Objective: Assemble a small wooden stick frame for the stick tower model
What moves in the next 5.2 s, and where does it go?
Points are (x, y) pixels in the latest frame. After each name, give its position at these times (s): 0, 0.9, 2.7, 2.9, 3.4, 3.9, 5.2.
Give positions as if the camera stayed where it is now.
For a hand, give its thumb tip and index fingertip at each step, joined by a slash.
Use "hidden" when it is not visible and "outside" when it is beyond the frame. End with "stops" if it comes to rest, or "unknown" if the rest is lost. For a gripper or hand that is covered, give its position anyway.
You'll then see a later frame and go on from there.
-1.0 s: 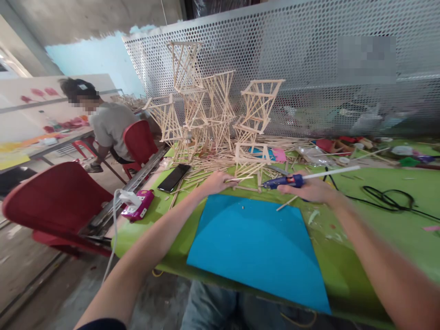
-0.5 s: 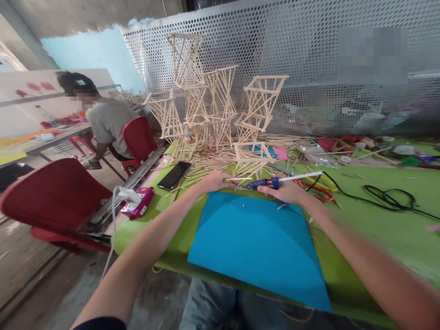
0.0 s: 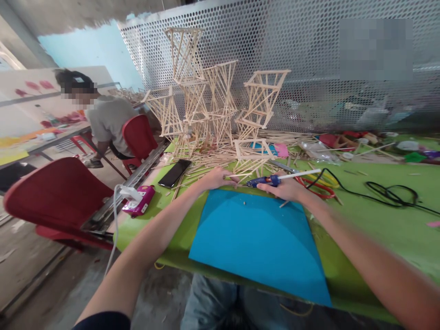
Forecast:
blue hot glue gun: (265, 182) (265, 182) (368, 187) stops
thin wooden stick: (235, 177) (236, 177) (259, 180) (265, 170) (273, 167) (261, 170) (253, 172)
left hand: (237, 184)/(237, 185) (238, 184)/(239, 183) (246, 182)/(248, 181) (250, 179)/(255, 179) (245, 177)/(246, 176) (238, 181)/(241, 180) (242, 181)/(243, 180)
right hand: (256, 186)/(272, 193) (256, 186)/(273, 194) (332, 164)/(337, 164) (290, 175)/(290, 174) (271, 168)/(269, 170) (263, 168)/(264, 178) (256, 169)/(260, 183)

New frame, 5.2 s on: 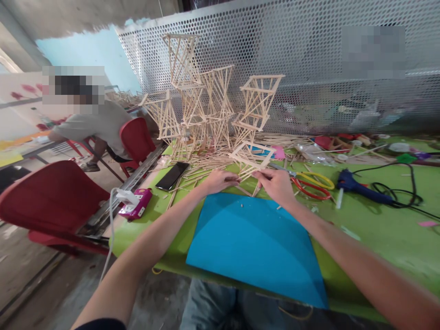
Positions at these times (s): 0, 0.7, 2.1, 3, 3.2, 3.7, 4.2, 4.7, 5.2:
right hand: (253, 172)/(256, 185) (251, 172)/(256, 184) (272, 161)/(260, 160) stops

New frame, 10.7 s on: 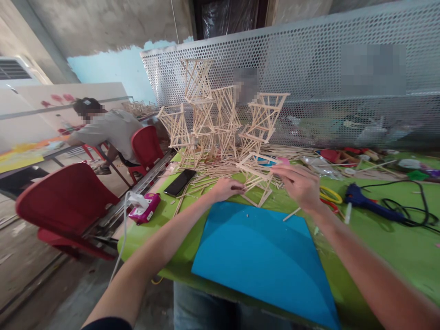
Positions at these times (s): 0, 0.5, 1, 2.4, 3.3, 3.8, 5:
thin wooden stick: (254, 183) (255, 183) (255, 184) (255, 183) (255, 183) (256, 183) (260, 208)
right hand: (279, 174)/(269, 172) (280, 174)/(270, 172) (279, 174)/(269, 171) (278, 174)/(270, 171) (278, 174)/(270, 171) (278, 174)/(270, 171) (279, 224)/(286, 220)

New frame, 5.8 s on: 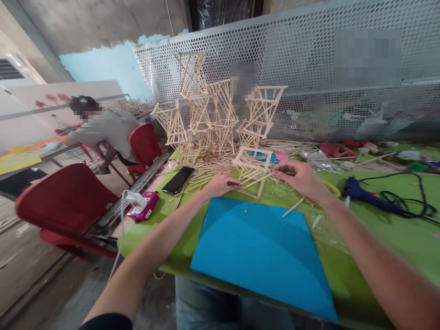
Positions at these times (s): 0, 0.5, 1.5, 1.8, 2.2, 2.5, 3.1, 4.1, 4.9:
right hand: (272, 173)/(273, 174) (268, 167)/(267, 164) (269, 167)/(267, 165) (268, 166)/(268, 165) (268, 165)/(269, 161) (271, 165)/(266, 162) (278, 162)/(262, 162) (274, 166)/(261, 167) (274, 167)/(263, 165)

